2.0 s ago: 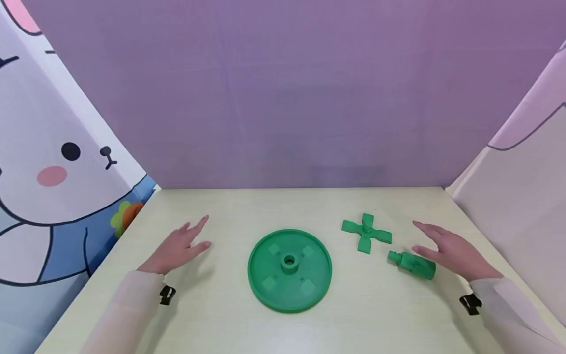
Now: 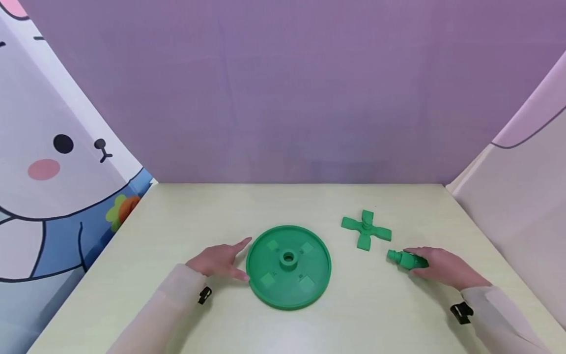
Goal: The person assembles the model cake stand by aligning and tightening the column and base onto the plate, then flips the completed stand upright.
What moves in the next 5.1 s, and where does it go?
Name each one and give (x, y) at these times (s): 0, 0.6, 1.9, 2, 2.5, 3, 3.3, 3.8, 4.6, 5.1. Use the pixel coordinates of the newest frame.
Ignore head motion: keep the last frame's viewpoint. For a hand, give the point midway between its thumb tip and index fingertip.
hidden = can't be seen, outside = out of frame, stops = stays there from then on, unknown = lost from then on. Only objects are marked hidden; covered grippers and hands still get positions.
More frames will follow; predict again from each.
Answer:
green cylindrical column: (409, 261) (410, 262) (397, 252) (395, 251) (377, 248) (356, 248) (345, 248) (324, 244) (309, 247) (303, 249)
right hand: (408, 265) (406, 267) (395, 257) (392, 255) (373, 251) (353, 252) (342, 251) (323, 247) (310, 250) (304, 251)

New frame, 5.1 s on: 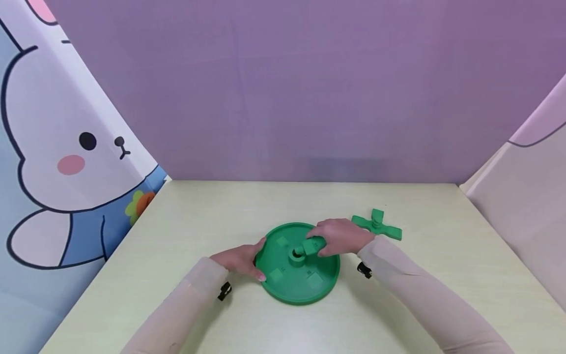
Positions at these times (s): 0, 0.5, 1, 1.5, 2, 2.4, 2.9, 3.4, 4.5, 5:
green cylindrical column: (311, 246) (306, 244) (302, 241) (299, 242) (297, 244) stops
right hand: (312, 248) (306, 244) (297, 239) (292, 238) (291, 238) (292, 235) stops

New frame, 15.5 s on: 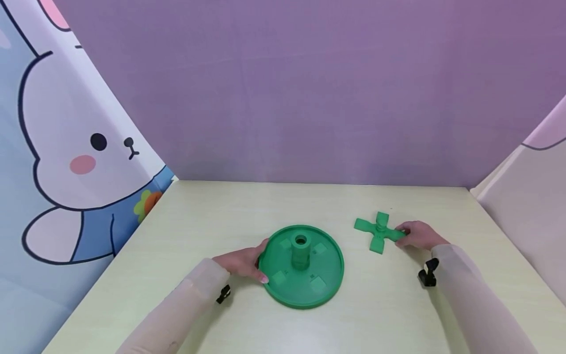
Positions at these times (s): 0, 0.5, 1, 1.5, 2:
green cross-shaped base: (380, 231) (378, 229) (372, 230) (367, 221) (352, 214)
right hand: (395, 240) (393, 233) (388, 229) (383, 222) (367, 216)

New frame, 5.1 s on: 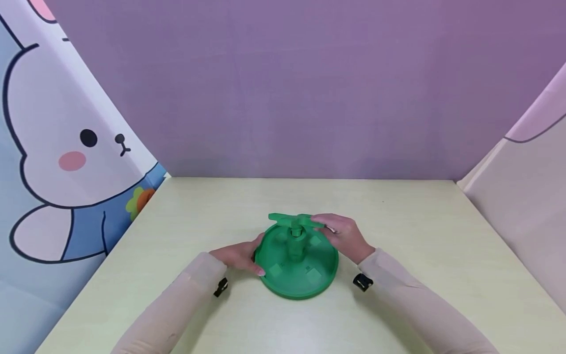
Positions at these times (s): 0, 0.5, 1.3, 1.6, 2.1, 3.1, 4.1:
right hand: (312, 227) (311, 229) (312, 230) (313, 232) (313, 240) (308, 224) (302, 228)

